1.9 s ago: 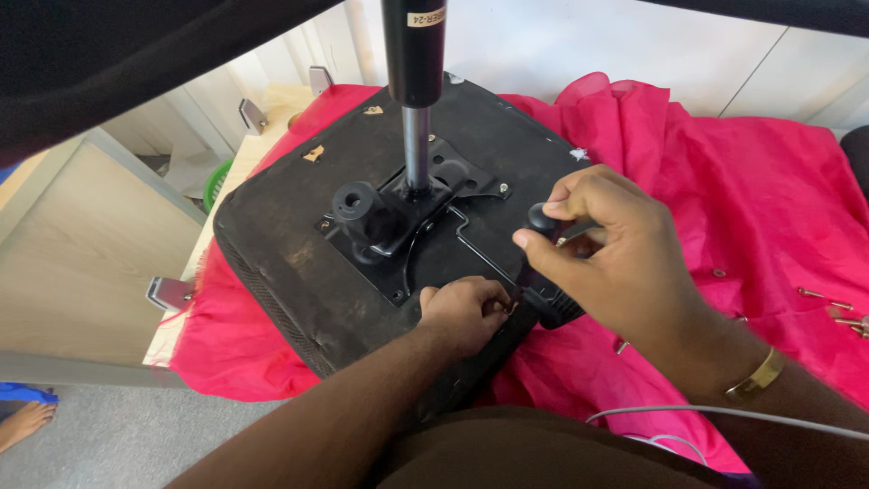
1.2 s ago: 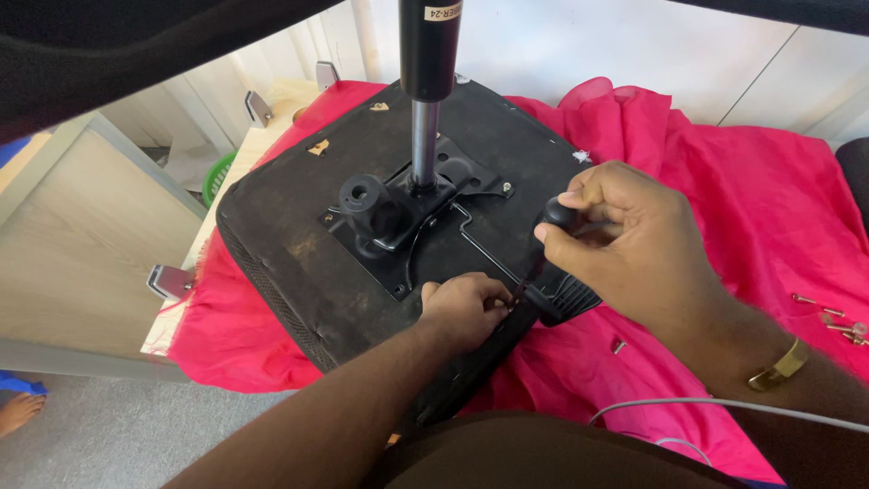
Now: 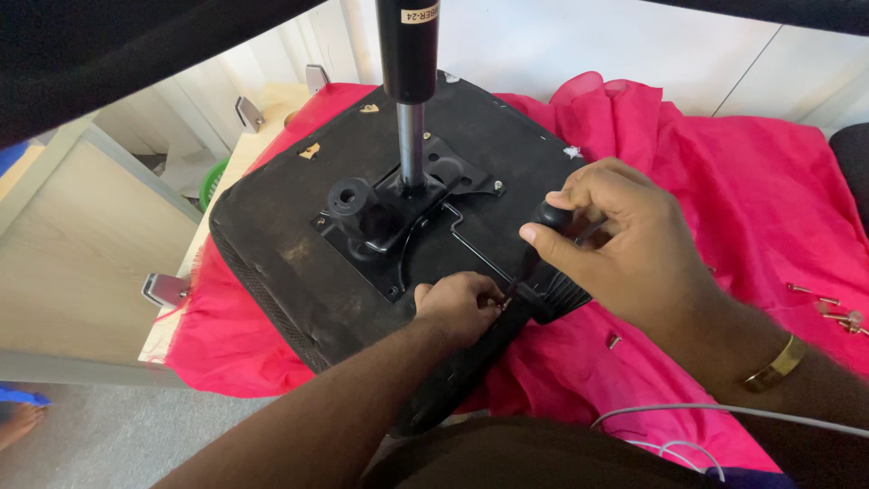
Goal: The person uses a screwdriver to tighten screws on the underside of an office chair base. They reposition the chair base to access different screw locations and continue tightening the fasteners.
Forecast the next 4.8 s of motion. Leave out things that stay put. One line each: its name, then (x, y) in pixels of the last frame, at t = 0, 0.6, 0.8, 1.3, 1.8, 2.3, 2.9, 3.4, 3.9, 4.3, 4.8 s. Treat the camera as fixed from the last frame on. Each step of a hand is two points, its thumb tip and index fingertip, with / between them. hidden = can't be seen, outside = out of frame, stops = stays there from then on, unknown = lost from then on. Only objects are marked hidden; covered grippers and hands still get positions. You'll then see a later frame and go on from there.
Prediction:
right hand: (542, 240)/(563, 219) (538, 235)/(553, 215) (534, 237)/(549, 217) (541, 239)/(548, 214) (533, 243)/(534, 211) (532, 254)/(525, 222) (535, 250)/(533, 219) (542, 249)/(536, 221) (543, 243)/(539, 218) (549, 242)/(554, 197) (550, 238)/(566, 222)

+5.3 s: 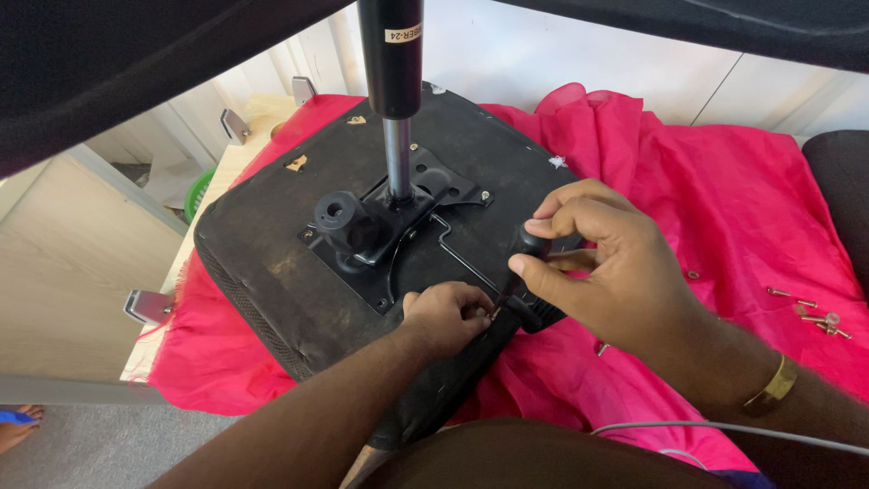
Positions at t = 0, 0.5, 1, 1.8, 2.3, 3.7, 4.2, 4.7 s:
right hand: (529, 268)/(537, 248) (524, 286)/(536, 265) (529, 274)/(541, 254) (531, 265)/(532, 243) (538, 248)/(541, 230) (523, 267)/(518, 227) (536, 251)/(538, 224) (533, 250)/(542, 227)

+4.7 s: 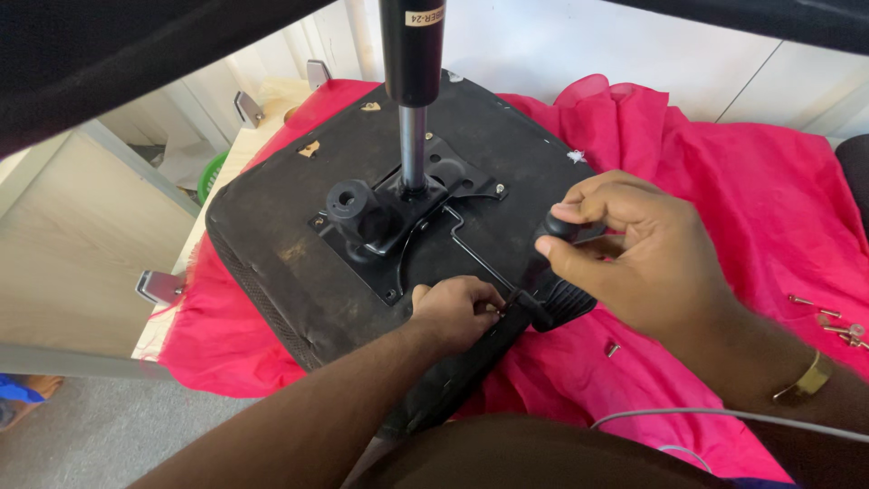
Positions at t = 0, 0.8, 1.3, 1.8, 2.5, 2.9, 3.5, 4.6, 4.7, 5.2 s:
black-handled screwdriver: (547, 251) (530, 262) (541, 259) (539, 250) (528, 258) (537, 252) (532, 252) (530, 260) (529, 259) (536, 248)
right hand: (549, 248)/(560, 225) (531, 261)/(539, 239) (542, 259)/(546, 230) (537, 244)/(539, 219) (520, 258)/(535, 235) (532, 248)/(532, 213) (528, 245)/(522, 214) (524, 258)/(522, 229) (522, 254)/(519, 225) (535, 247)/(543, 196)

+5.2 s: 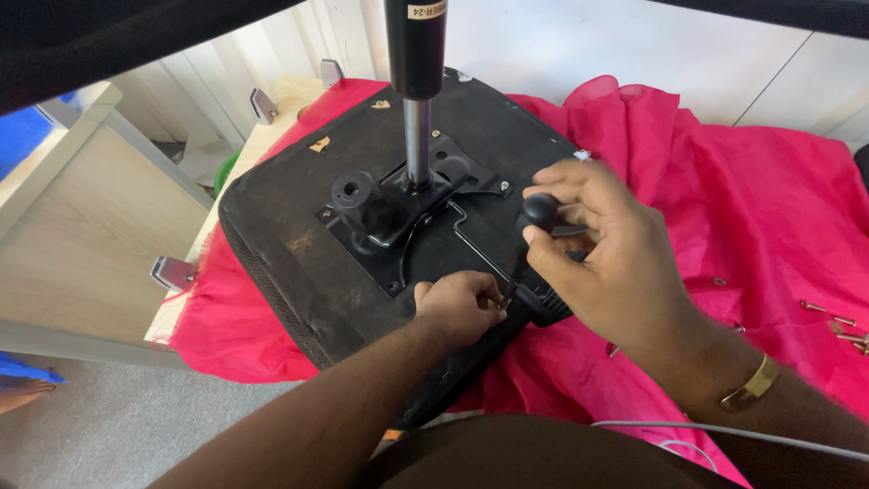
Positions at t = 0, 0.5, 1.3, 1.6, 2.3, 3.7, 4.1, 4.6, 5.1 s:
black-handled screwdriver: (532, 236) (534, 240) (541, 231) (544, 230) (533, 252) (550, 246) stops
right hand: (531, 235)/(541, 184) (528, 225)/(544, 205) (542, 216)/(555, 184) (550, 221)/(557, 189) (526, 251)/(544, 227) (548, 239)/(560, 213) (541, 238)/(555, 214) (544, 238)/(554, 201) (542, 242)/(550, 205)

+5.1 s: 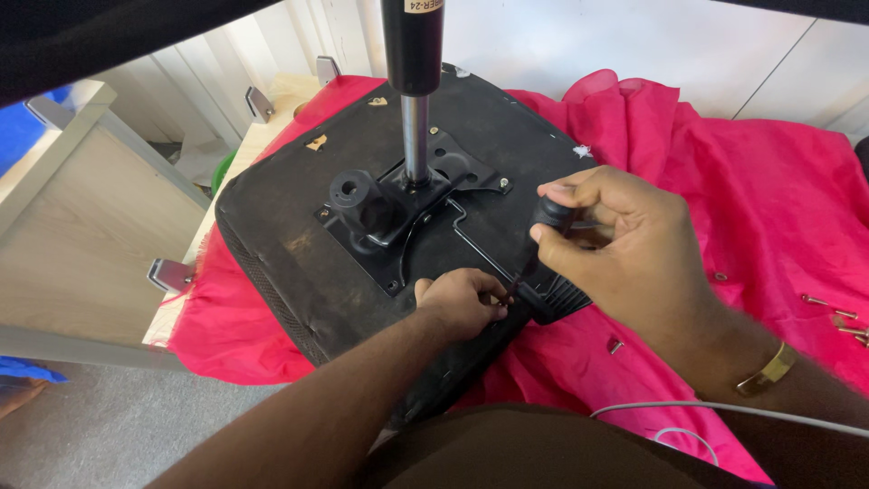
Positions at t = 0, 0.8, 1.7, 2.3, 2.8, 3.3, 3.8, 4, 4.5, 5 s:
right hand: (538, 235)/(546, 198) (519, 250)/(535, 230) (530, 240)/(541, 200) (520, 247)/(531, 217) (528, 235)/(536, 206) (535, 230)/(541, 203) (541, 227)/(541, 191) (534, 232)/(540, 189) (526, 238)/(536, 210) (533, 232)/(538, 211)

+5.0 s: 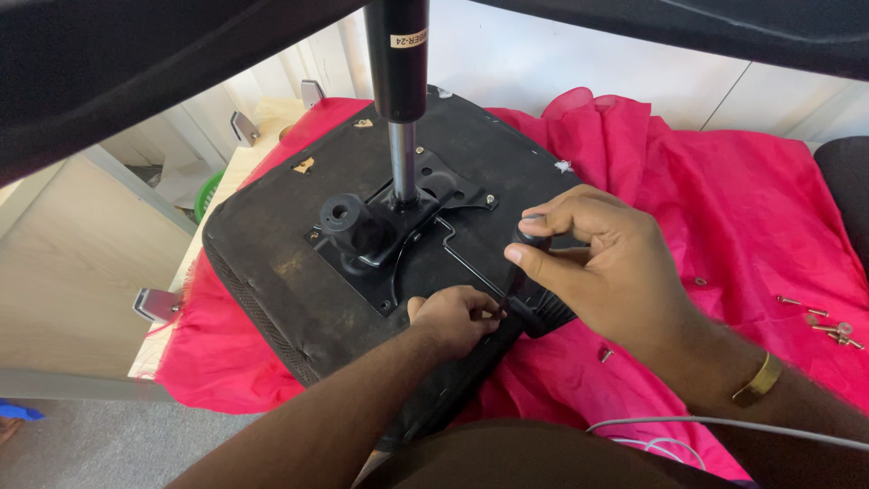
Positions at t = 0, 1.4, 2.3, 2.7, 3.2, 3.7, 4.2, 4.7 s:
right hand: (520, 253)/(524, 232) (532, 250)/(529, 214) (514, 256)/(517, 233) (512, 260)/(519, 236) (521, 260)/(527, 242) (528, 252)/(529, 222) (525, 264)/(532, 220) (524, 242)/(531, 210)

